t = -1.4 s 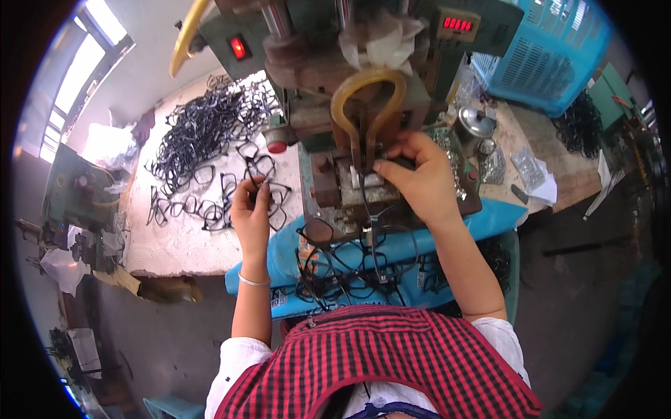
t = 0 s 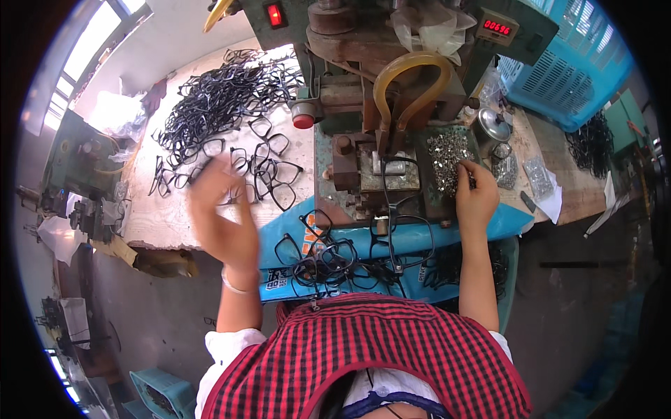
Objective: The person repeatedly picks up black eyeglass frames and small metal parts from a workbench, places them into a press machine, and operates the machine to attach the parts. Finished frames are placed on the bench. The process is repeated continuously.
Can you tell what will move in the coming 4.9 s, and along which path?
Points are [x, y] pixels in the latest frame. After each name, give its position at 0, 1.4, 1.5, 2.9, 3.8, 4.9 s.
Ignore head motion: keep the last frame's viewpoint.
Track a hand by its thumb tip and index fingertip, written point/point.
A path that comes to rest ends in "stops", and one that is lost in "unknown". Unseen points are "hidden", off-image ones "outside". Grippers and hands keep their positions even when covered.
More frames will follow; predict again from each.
black eyeglass frame: hidden [273, 93] [274, 92] [395, 210] [395, 210] hidden
black eyeglass frame: hidden hidden hidden [265, 186] [268, 124] [398, 212]
left hand: [242, 179]/[238, 171] [265, 104]/[259, 93] [266, 103]/[260, 93] [261, 166]/[242, 175] [262, 129]/[253, 117] [224, 175]/[221, 163]
right hand: [462, 169]/[464, 166] [388, 152]/[399, 123] [388, 152]/[400, 122] [455, 155]/[455, 149] [388, 150]/[403, 115] [462, 166]/[463, 162]

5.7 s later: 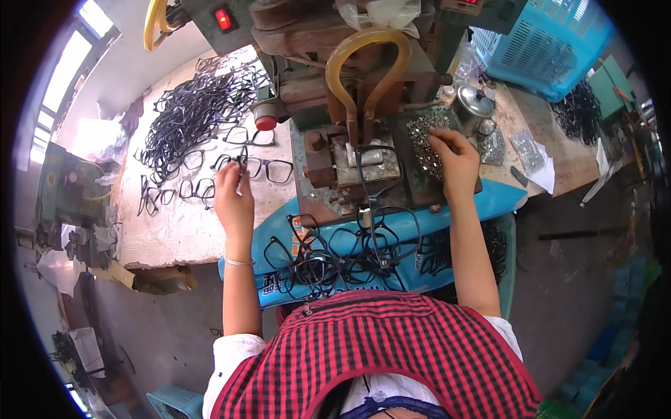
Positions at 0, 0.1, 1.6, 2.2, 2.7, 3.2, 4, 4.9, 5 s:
black eyeglass frame: [237, 164] [235, 164] [388, 201] [377, 202] [377, 202] hidden hidden hidden hidden
black eyeglass frame: [266, 170] [266, 170] [266, 170] [266, 170] [249, 139] [244, 92] [382, 204] stops
black eyeglass frame: hidden hidden hidden hidden hidden hidden [221, 180] [230, 160] [244, 145]
left hand: [249, 176]/[247, 172] [240, 170]/[238, 164] [368, 224]/[380, 213] [263, 159]/[266, 143] [251, 138]/[249, 144] [226, 112]/[212, 107] [371, 223]/[377, 214] [235, 140]/[230, 148] [249, 142]/[243, 149]
right hand: [432, 143]/[433, 135] [428, 136]/[428, 128] [416, 145]/[418, 141] [438, 140]/[438, 134] [397, 140]/[403, 114] [363, 142]/[382, 98] [447, 148]/[450, 149] [417, 161]/[415, 145] [386, 140]/[391, 116]

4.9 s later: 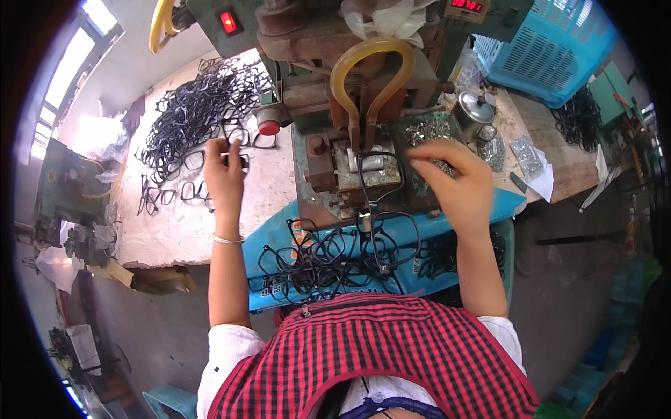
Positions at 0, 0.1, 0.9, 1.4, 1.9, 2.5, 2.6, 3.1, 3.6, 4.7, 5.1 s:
black eyeglass frame: [231, 161] [245, 146] [317, 186] [385, 207] [376, 208] [376, 208] [376, 208] hidden hidden hidden hidden
black eyeglass frame: [197, 191] [197, 191] [197, 191] [197, 191] [197, 191] [242, 156] [255, 155] [237, 103] [379, 208] stops
black eyeglass frame: hidden hidden [217, 186] [217, 186] [217, 186] [217, 186] [217, 186] [217, 186] [217, 186] [201, 176] [247, 156]
left hand: [236, 142]/[231, 150] [250, 144]/[244, 151] [326, 187]/[316, 188] [385, 217]/[384, 214] [182, 203]/[186, 176] [243, 149]/[248, 145] [252, 153]/[261, 153] [246, 116]/[245, 94] [370, 189]/[395, 206] [191, 162]/[189, 164] [231, 154]/[232, 147]
right hand: [417, 166]/[416, 150] [387, 145]/[392, 121] [388, 165]/[389, 125] [440, 157]/[442, 150] [440, 150]/[441, 143] [389, 142]/[394, 122] [380, 142]/[390, 114] [365, 156]/[375, 112] [435, 159]/[439, 154] [436, 165]/[439, 159] [377, 144]/[389, 123]

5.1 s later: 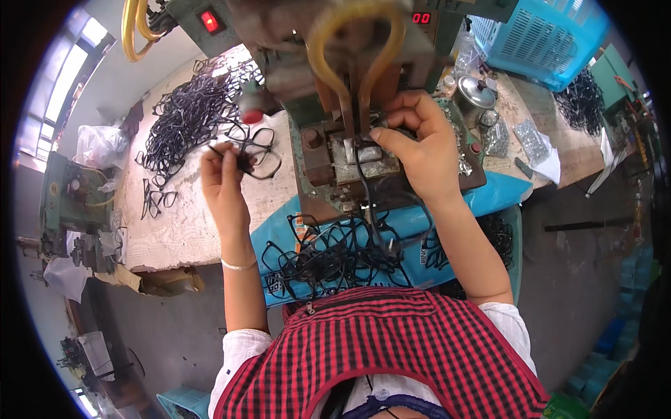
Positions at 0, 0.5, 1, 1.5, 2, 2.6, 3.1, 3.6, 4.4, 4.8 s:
black eyeglass frame: [245, 153] [249, 90] [256, 95] [254, 112] [264, 108] [248, 149] stops
black eyeglass frame: hidden hidden hidden hidden hidden hidden [301, 277] [321, 279] [361, 252] [373, 248]
bunch of black eyeglass frames: [330, 257] [330, 257] [330, 257] [330, 257] [330, 257] [337, 256] [439, 271] [469, 256] stops
left hand: [228, 152]/[229, 145] [223, 108]/[214, 100] [226, 111]/[220, 105] [216, 133]/[215, 118] [241, 141]/[229, 133] [321, 292]/[323, 288] [436, 318]/[430, 311] [325, 284]/[322, 276] [364, 246]/[356, 239] [374, 246]/[371, 241]
right hand: [375, 134]/[386, 112] [363, 132]/[375, 100] [360, 141]/[373, 106] [357, 139]/[372, 100] [433, 139]/[437, 135] [376, 226]/[375, 222] [473, 262]/[471, 264] [365, 257]/[365, 254] [410, 246]/[409, 244] [467, 250]/[467, 249]

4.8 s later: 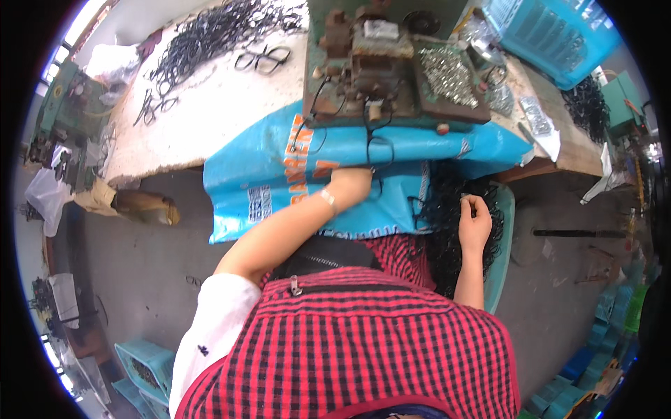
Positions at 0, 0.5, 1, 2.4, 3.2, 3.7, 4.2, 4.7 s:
black eyeglass frame: [262, 60] [262, 60] [262, 60] [262, 60] [242, 66] [393, 88] [409, 93] [409, 93]
black eyeglass frame: [367, 183] [455, 185] outside [390, 47] hidden hidden hidden hidden
black eyeglass frame: hidden hidden hidden hidden hidden hidden [143, 93] [194, 102]
left hand: [368, 181]/[365, 177] [461, 177]/[454, 204] outside [380, 69]/[383, 52] [251, 54]/[248, 54] [397, 87]/[393, 75] [201, 78]/[189, 68] [201, 104]/[197, 103]
right hand: [466, 202]/[465, 201] [484, 143]/[485, 140] [387, 35]/[405, 14] [447, 93]/[452, 91] [473, 102]/[475, 98] [473, 82]/[475, 79] [462, 79]/[462, 74] [474, 112]/[476, 105]

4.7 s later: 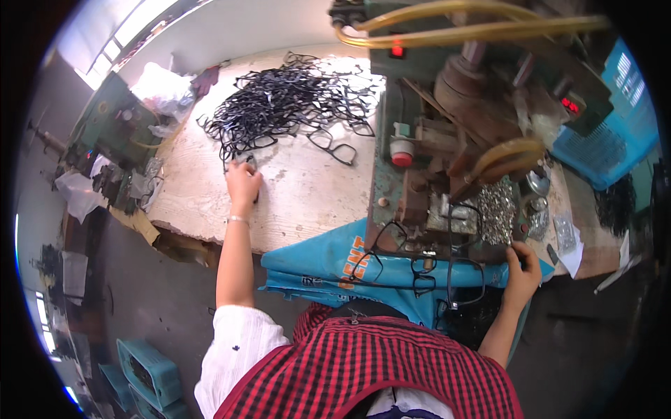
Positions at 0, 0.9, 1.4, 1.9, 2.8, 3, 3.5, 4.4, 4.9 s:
black eyeglass frame: [250, 176] [423, 187] [464, 259] [458, 256] [458, 256] hidden hidden hidden hidden
black eyeglass frame: hidden [284, 210] [284, 210] [284, 210] [346, 166] [412, 129] [458, 252] [450, 249] [450, 249]
black eyeglass frame: [332, 147] [332, 147] [332, 147] [332, 147] [332, 147] [332, 147] [332, 147] [328, 147] [340, 169]
left hand: [254, 174]/[250, 171] [404, 193]/[398, 187] [439, 259]/[449, 262] [230, 188]/[229, 185] [327, 169]/[328, 160] [384, 151]/[377, 135] [446, 261]/[457, 261] [327, 165]/[333, 157] [338, 175]/[335, 174]
right hand: [508, 250]/[512, 244] [461, 210]/[474, 180] [480, 194]/[482, 191] [510, 209]/[513, 203] [453, 196]/[472, 162] [453, 196]/[474, 159] [492, 214]/[496, 206] [500, 214]/[503, 208] [462, 195]/[471, 175]

